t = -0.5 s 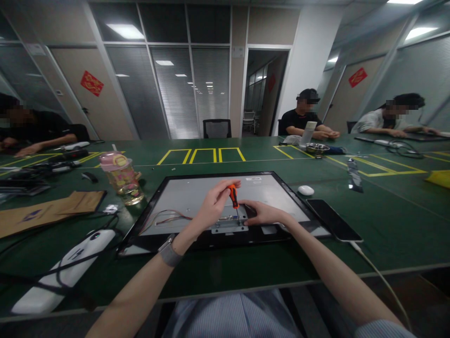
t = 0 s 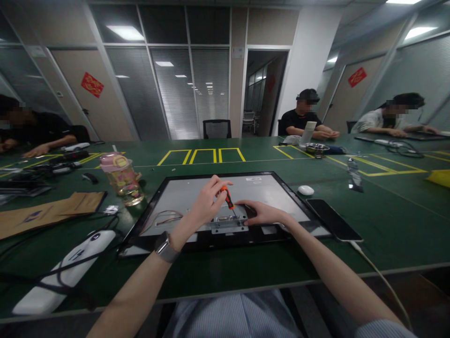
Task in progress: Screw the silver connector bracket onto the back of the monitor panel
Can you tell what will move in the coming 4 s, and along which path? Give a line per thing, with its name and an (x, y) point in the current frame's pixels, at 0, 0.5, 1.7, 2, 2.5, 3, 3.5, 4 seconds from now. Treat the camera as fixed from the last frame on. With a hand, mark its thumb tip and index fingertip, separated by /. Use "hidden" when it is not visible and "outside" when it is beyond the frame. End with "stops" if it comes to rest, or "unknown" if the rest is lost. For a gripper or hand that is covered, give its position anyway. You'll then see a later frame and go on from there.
left hand: (227, 191)/(234, 185) (227, 190)/(233, 181) (237, 200)/(239, 191) (235, 200)/(240, 188) (235, 200)/(239, 187) (234, 198)/(237, 186) stops

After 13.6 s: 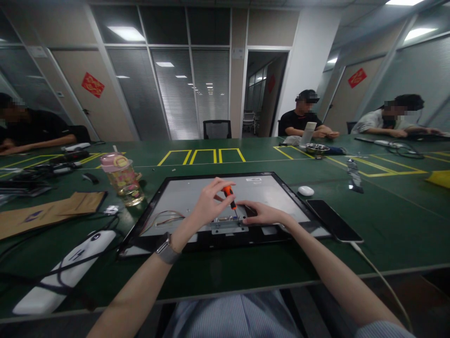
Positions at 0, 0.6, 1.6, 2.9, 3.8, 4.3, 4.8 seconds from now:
left hand: (233, 196)/(237, 185) (236, 197)/(234, 189) (231, 191)/(236, 184) (233, 192)/(239, 184) (228, 188)/(236, 180) (228, 188)/(237, 183) (231, 190)/(241, 185)

